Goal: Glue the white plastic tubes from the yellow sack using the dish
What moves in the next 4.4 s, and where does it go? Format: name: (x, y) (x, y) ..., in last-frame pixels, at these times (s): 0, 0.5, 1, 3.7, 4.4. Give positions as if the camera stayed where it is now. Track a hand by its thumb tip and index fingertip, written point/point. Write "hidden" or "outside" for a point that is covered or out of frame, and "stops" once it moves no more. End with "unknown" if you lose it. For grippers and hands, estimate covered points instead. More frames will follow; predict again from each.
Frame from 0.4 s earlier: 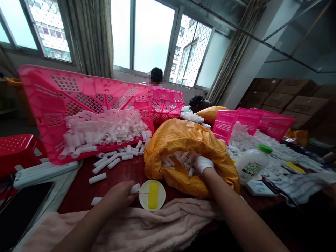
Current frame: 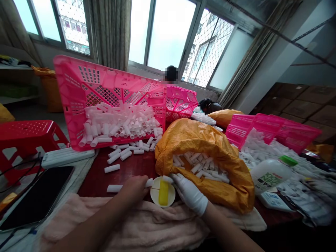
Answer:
white plastic tube: (169, 180) (165, 192) (162, 201) hidden hidden
white plastic tube cap: (114, 188) (114, 188) (114, 188) (151, 181) (151, 184)
white plastic tube: hidden hidden hidden (168, 183) (165, 192)
right hand: (174, 183)/(168, 177) (174, 196)/(166, 191) (169, 212)/(162, 211) (173, 189)/(166, 183) (174, 195)/(168, 190)

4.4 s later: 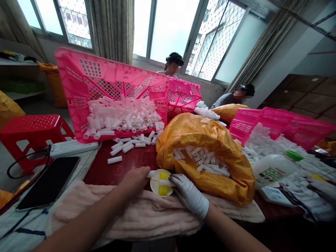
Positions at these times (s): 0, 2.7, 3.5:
white plastic tube cap: (114, 160) (149, 176) (152, 176)
right hand: (173, 185)/(167, 181) (184, 152)/(186, 150) (174, 183)/(168, 178)

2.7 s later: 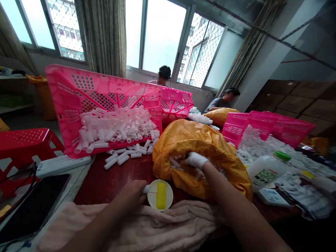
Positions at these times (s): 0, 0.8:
right hand: (181, 160)/(183, 158) (173, 194)/(166, 190)

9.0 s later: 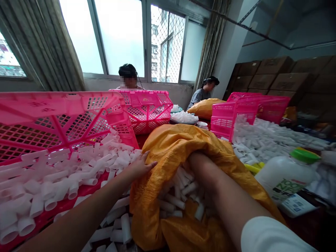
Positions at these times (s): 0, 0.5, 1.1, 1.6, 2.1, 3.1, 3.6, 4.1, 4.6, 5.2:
yellow woven sack: (192, 185) (200, 193) (213, 207) stops
white plastic tube: hidden hidden hidden hidden hidden (181, 217) (174, 249) outside outside outside
left hand: (157, 162)/(149, 152) outside/(148, 224) outside outside outside outside outside outside outside outside

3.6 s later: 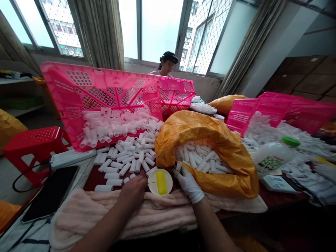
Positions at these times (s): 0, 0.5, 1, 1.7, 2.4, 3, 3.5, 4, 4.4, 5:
yellow sponge on a stick: (161, 182) (161, 182) (162, 180) (161, 175) (161, 176) (162, 183) stops
white plastic tube: (178, 167) (176, 172) (175, 172) (174, 169) (170, 175) (171, 175) (179, 169) stops
left hand: (144, 184)/(147, 186) (145, 184)/(149, 185) (144, 184)/(149, 183) (144, 181)/(148, 179) (144, 180)/(149, 181) (145, 181)/(149, 182) (123, 174)/(132, 173) (129, 181)/(140, 174) (135, 159)/(141, 146) (139, 167)/(143, 150)
right hand: (173, 168)/(172, 164) (172, 175)/(171, 175) (171, 175)/(171, 176) (175, 171)/(171, 165) (172, 177)/(170, 171) (173, 177)/(171, 170) (179, 173)/(177, 163) stops

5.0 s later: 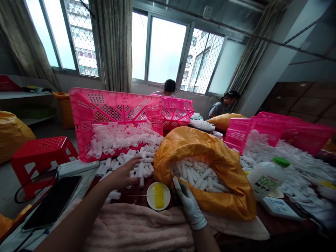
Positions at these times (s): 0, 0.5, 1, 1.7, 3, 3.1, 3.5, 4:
white plastic tube: (177, 184) (180, 184) (173, 193) (162, 185) (163, 186) (163, 186) (160, 186) (159, 194)
white plastic tube cap: (115, 195) (132, 206) (145, 192) (145, 194) (145, 193) (145, 192) (145, 193) (151, 196)
left hand: (138, 180)/(143, 163) (127, 212)/(136, 207) (151, 196)/(149, 192) (146, 195)/(143, 195) (146, 196)/(143, 196) (146, 196)/(143, 195) (145, 196)/(143, 197) (151, 200)/(150, 198)
right hand: (177, 187)/(175, 179) (178, 192)/(175, 184) (174, 195)/(170, 188) (167, 185)/(162, 180) (169, 186)/(166, 183) (169, 189)/(165, 186) (167, 187)/(162, 187) (166, 197)/(166, 192)

